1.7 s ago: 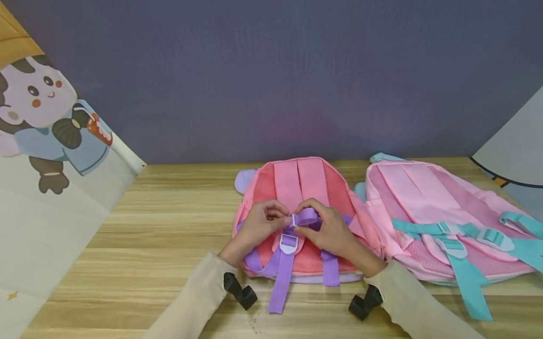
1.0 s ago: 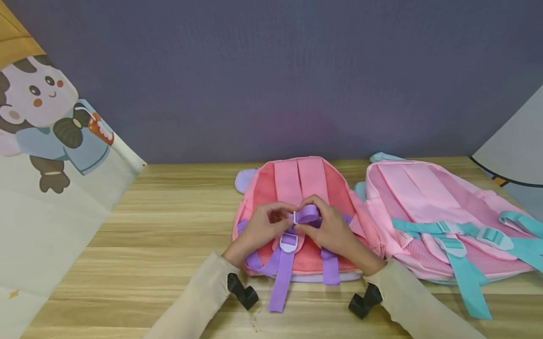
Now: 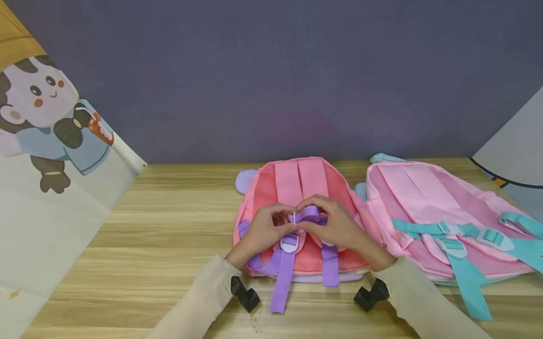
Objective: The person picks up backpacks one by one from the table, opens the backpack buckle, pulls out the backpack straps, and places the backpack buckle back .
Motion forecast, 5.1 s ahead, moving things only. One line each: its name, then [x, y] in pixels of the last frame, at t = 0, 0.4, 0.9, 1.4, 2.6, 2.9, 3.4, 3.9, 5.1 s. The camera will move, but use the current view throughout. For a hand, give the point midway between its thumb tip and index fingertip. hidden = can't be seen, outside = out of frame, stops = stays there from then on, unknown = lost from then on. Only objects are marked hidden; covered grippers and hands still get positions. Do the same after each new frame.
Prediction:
purple chest strap with white buckle: [305, 215] [305, 214] [309, 210] [313, 215] [318, 218] [315, 218] [311, 219] stops
right hand: [300, 220] [304, 217] [314, 205] [325, 198] [351, 219] [340, 215] [310, 217] [301, 222] [305, 222]

